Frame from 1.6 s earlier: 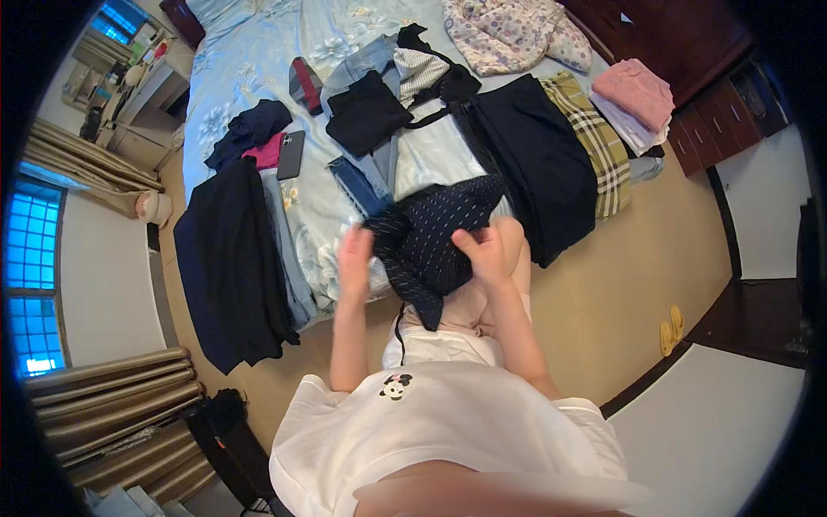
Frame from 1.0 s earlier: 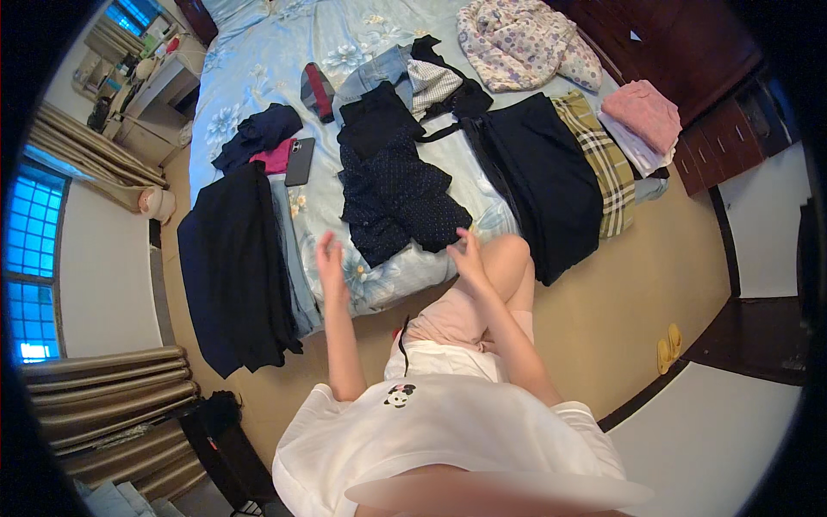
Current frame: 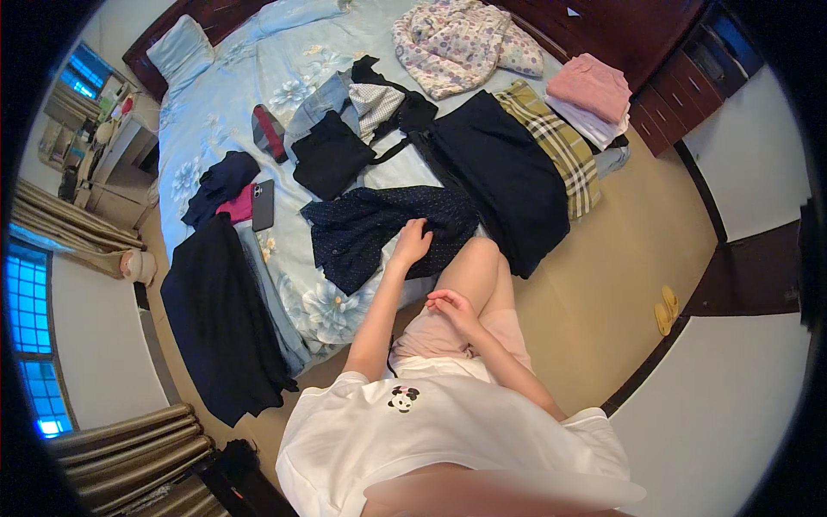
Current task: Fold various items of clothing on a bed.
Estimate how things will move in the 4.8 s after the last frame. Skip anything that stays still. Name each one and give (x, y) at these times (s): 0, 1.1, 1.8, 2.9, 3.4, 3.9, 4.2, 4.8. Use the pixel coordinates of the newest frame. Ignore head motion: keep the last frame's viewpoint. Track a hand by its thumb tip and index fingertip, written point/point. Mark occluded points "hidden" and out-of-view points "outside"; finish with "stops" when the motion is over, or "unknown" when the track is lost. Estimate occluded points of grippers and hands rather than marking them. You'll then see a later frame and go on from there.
navy polka-dot button-up shirt: (388, 226) (392, 260) (405, 280) (389, 282) (369, 279) (375, 251) (389, 209) (314, 145)
left hand: (432, 235)/(425, 219) (443, 363)/(451, 363) (369, 273)/(376, 259) (326, 278)/(323, 264) (318, 329)/(305, 306) (437, 290)/(427, 264) (311, 257)/(311, 225) (103, 203)/(90, 172)
right hand: (437, 301)/(430, 298) (440, 273)/(420, 276) (445, 287)/(435, 276) (438, 242)/(424, 227) (447, 242)/(429, 234) (402, 196)/(366, 180) (489, 115)/(470, 95) (509, 17)/(492, 6)

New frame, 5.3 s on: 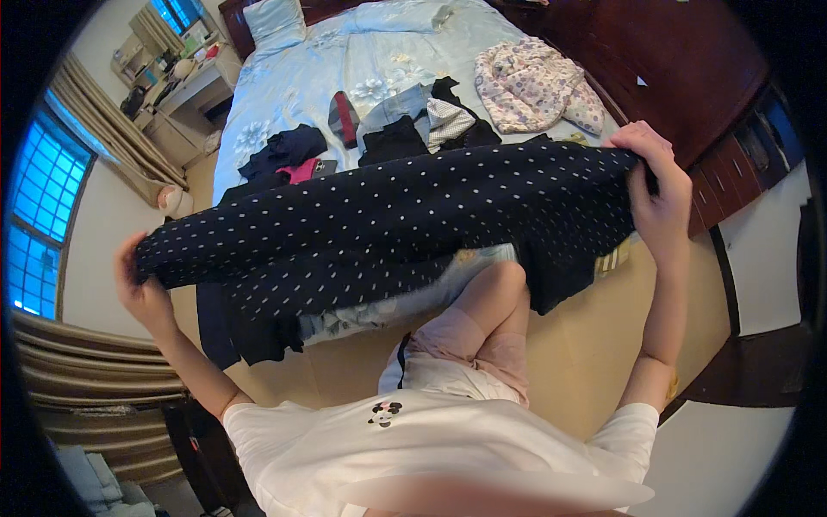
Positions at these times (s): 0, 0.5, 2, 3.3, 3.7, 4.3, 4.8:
navy polka-dot button-up shirt: (401, 226) (406, 195) (408, 213) stops
left hand: (150, 257)/(143, 231) (220, 137)/(226, 118) unknown
right hand: (633, 160)/(621, 139) (534, 71)/(527, 65) (537, 229)/(545, 213) stops

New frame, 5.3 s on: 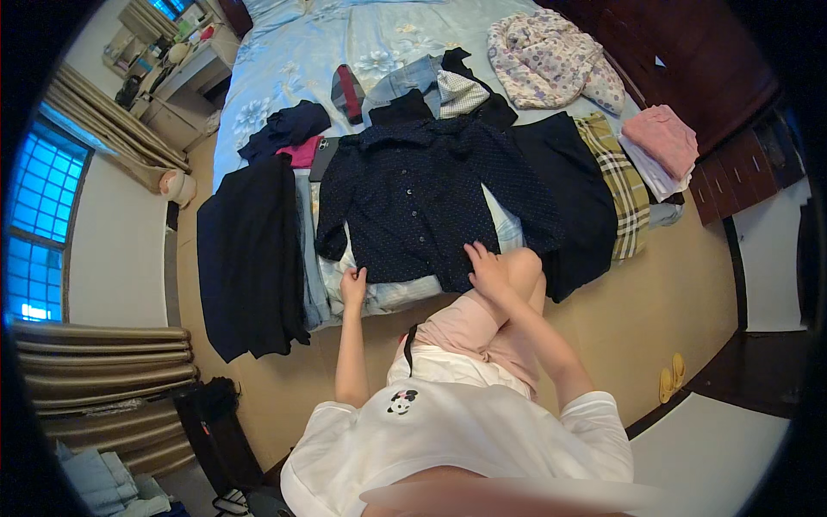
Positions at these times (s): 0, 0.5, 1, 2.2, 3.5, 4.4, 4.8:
navy polka-dot button-up shirt: (413, 203) (405, 222) (411, 227) (404, 259) (430, 260) (422, 258) (423, 260)
bunch of blue jeans, black and striped clothes: (416, 96) (416, 96) (416, 96) (416, 96) (434, 63) (450, 80) (450, 80)
left hand: (363, 268)/(354, 270) (316, 324)/(313, 330) (345, 289)/(341, 287) (202, 360)/(194, 353) (388, 276)/(376, 263) (358, 213)/(349, 199) (386, 231)/(380, 227)
right hand: (469, 274)/(469, 249) (472, 275)/(476, 269) (521, 238)/(534, 214) (666, 212)/(661, 209) (458, 84)/(452, 81) (499, 177)/(500, 161) (476, 212)/(474, 207)

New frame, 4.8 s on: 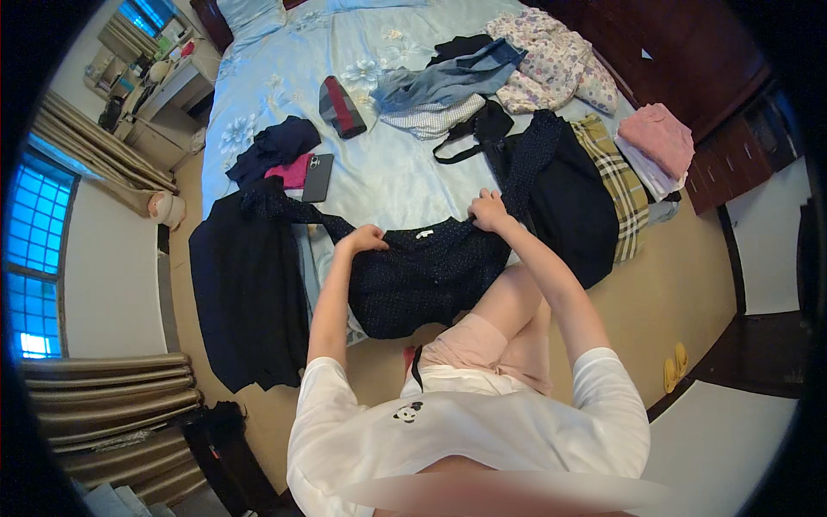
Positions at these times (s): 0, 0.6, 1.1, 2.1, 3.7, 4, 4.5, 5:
navy polka-dot button-up shirt: (424, 274) (418, 236) (425, 236) (417, 231) (424, 242) (425, 237) (441, 259) (435, 242)
left hand: (385, 247)/(379, 244) (374, 294)/(355, 282) (365, 301)/(369, 320) (343, 290)/(358, 315) (386, 292)/(353, 278) (378, 293)/(371, 286) (414, 336)/(411, 334) (333, 260)/(312, 259)
right hand: (476, 223)/(473, 218) (499, 238)/(502, 232) (488, 252)/(492, 243) (501, 280)/(503, 277) (503, 270)/(521, 255) (515, 255)/(514, 245) (531, 308)/(532, 305) (460, 294)/(455, 277)

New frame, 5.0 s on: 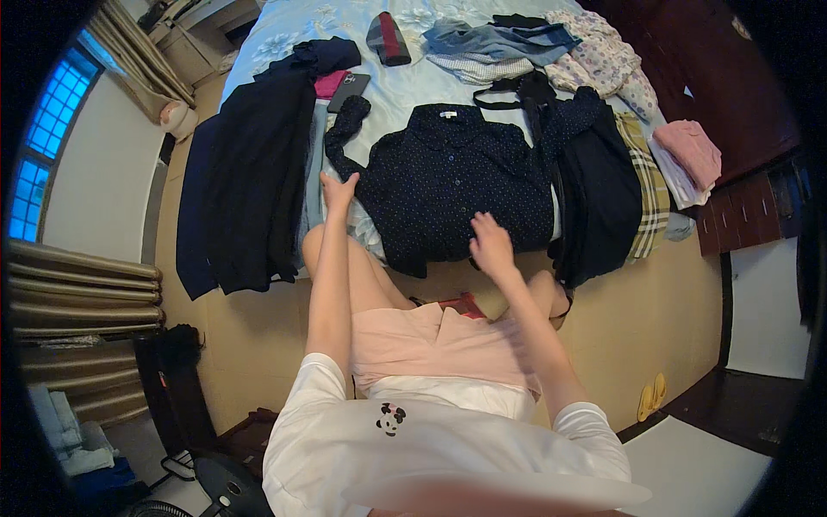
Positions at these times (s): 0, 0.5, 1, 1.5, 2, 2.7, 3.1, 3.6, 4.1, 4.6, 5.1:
navy polka-dot button-up shirt: (455, 191) (459, 184) (466, 194) (471, 187) (455, 193) stops
left hand: (348, 175)/(326, 170) (369, 181)/(364, 174) (422, 218)/(418, 213) (458, 247)/(476, 226) (413, 202)/(394, 203) (402, 200)/(396, 207) (398, 195)/(393, 207) (411, 208)/(401, 218) (417, 212)/(407, 218) (378, 171)/(380, 168) (369, 172)/(357, 163)
right hand: (473, 243)/(472, 223) (418, 197)/(417, 194) (446, 136)/(447, 130) (463, 122)/(493, 90) (484, 142)/(510, 118) (507, 155)/(509, 154) (528, 153)/(532, 141) (527, 173)/(527, 162) (522, 159)/(532, 149) (525, 168)/(538, 145) (509, 182)/(514, 157)

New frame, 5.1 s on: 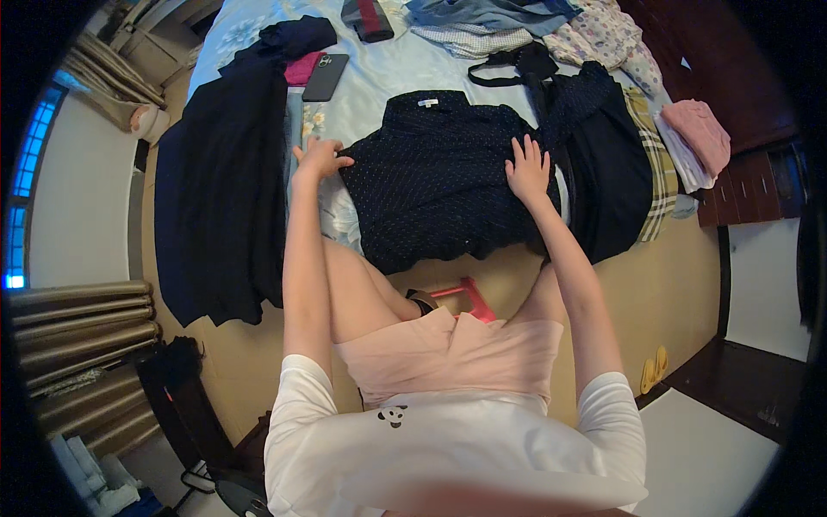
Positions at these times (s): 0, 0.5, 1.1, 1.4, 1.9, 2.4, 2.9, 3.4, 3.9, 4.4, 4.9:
left hand: (351, 166)/(336, 156) (337, 159)/(328, 155) (352, 160)/(340, 166) (328, 147)/(320, 151) (323, 142)/(322, 140) (343, 166)/(332, 145) (370, 148)/(368, 130) unknown
right hand: (507, 164)/(513, 137) (484, 171)/(487, 143) (479, 181)/(481, 157) (480, 181)/(482, 156) (430, 155)/(425, 129) (462, 146)/(468, 121) (566, 128)/(570, 132) (571, 131)/(571, 127) (520, 197)/(516, 188) (495, 195)/(502, 172) (488, 200)/(501, 160)

